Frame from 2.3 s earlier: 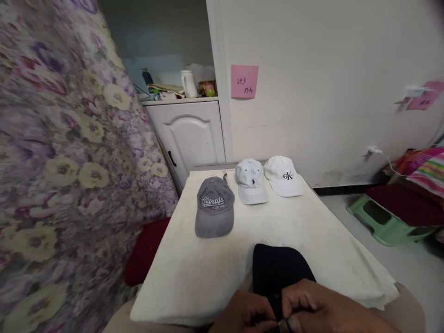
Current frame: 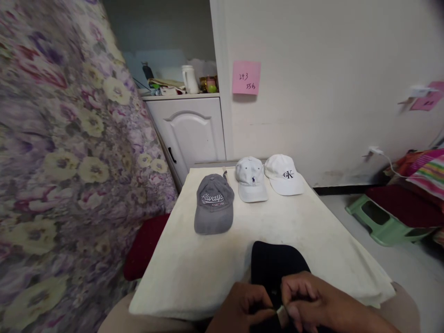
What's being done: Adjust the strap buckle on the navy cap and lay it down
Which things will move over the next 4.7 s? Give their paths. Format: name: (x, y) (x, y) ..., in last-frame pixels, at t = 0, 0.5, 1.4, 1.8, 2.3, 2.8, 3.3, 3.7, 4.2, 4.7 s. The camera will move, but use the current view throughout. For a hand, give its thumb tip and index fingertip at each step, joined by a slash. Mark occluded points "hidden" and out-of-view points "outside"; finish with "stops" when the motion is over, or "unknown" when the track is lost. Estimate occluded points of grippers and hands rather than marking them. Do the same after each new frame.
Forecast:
left hand: (277, 318)/(268, 326) (279, 322)/(268, 330) (279, 318)/(272, 332) outside/(279, 331) (275, 332)/(275, 316) (267, 317)/(269, 289) (261, 309)/(266, 288) (259, 301)/(264, 283) (260, 297)/(262, 290) (277, 303)/(275, 296)
right hand: (290, 318)/(290, 320) (291, 320)/(293, 323) (285, 328)/(288, 321) (287, 317)/(291, 316) (288, 318)/(289, 312) (287, 296)/(290, 302) (299, 308)/(298, 309) (316, 328)/(305, 320) outside (290, 320)/(286, 303)

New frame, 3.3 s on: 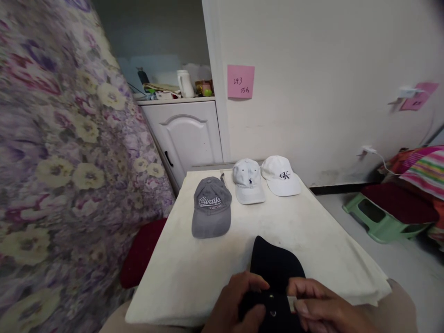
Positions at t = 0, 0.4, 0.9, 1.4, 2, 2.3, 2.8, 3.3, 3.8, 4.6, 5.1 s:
left hand: (259, 312)/(264, 290) (257, 304)/(261, 285) (257, 300)/(259, 292) (274, 305)/(273, 298) outside/(278, 312) (278, 332)/(276, 308) outside/(277, 305) (278, 329)/(278, 305) (276, 326)/(280, 302) (280, 325)/(281, 305) (273, 325)/(277, 299)
right hand: (296, 308)/(295, 310) (313, 328)/(303, 321) outside (288, 321)/(283, 304) (298, 325)/(293, 310) (289, 310)/(292, 311) (282, 299)/(290, 309) (291, 301)/(296, 305) (294, 302)/(296, 303) (292, 306)/(292, 308) (293, 297)/(287, 290)

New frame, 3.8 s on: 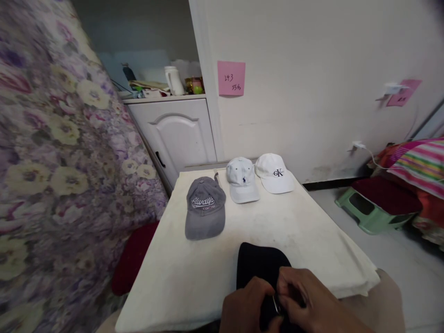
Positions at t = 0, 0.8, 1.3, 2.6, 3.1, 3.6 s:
left hand: (270, 327)/(274, 302) (274, 326)/(275, 305) (267, 326)/(271, 300) (264, 325)/(268, 302) (273, 331)/(274, 310) outside/(284, 300)
right hand: (288, 302)/(289, 302) (286, 305)/(285, 308) (287, 297)/(281, 290) (283, 295)/(280, 293) (280, 316)/(281, 306) (285, 317)/(284, 309)

